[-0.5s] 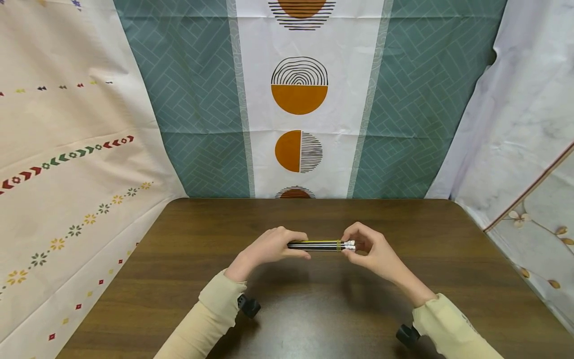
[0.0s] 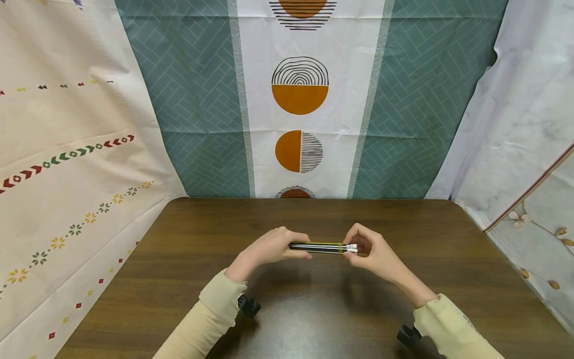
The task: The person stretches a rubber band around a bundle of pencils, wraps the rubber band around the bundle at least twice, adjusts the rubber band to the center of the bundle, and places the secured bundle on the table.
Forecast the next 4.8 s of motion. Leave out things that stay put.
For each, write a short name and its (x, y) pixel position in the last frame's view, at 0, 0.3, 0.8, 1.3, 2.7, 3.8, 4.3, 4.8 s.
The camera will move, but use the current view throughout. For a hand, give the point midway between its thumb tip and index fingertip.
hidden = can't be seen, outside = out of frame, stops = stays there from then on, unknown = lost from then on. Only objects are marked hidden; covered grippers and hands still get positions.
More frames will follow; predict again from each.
left hand: (307, 257) (309, 257) (311, 256) (317, 262) (317, 261) stops
right hand: (343, 251) (341, 251) (341, 249) (328, 258) (326, 253) (334, 251) (334, 247) (337, 253)

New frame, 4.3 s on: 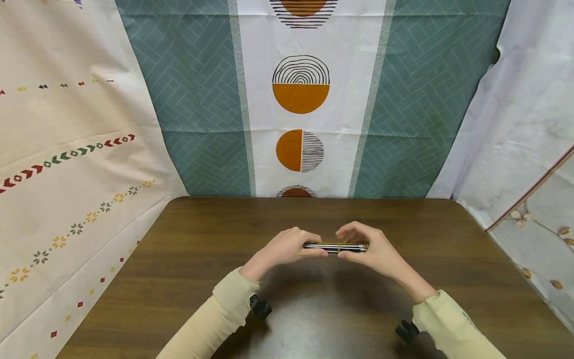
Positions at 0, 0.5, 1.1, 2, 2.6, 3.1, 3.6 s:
bundle of pencils: (326, 247) (326, 248) (325, 249) (325, 251) (325, 252) (326, 243) (327, 234)
yellow rubber band: (339, 248) (339, 249) (335, 250) (336, 252) (331, 253) (326, 243) (329, 234)
left hand: (320, 257) (321, 258) (325, 259) (323, 260) (321, 259) (308, 247) (302, 232)
right hand: (335, 247) (338, 253) (329, 249) (332, 256) (330, 254) (344, 246) (348, 238)

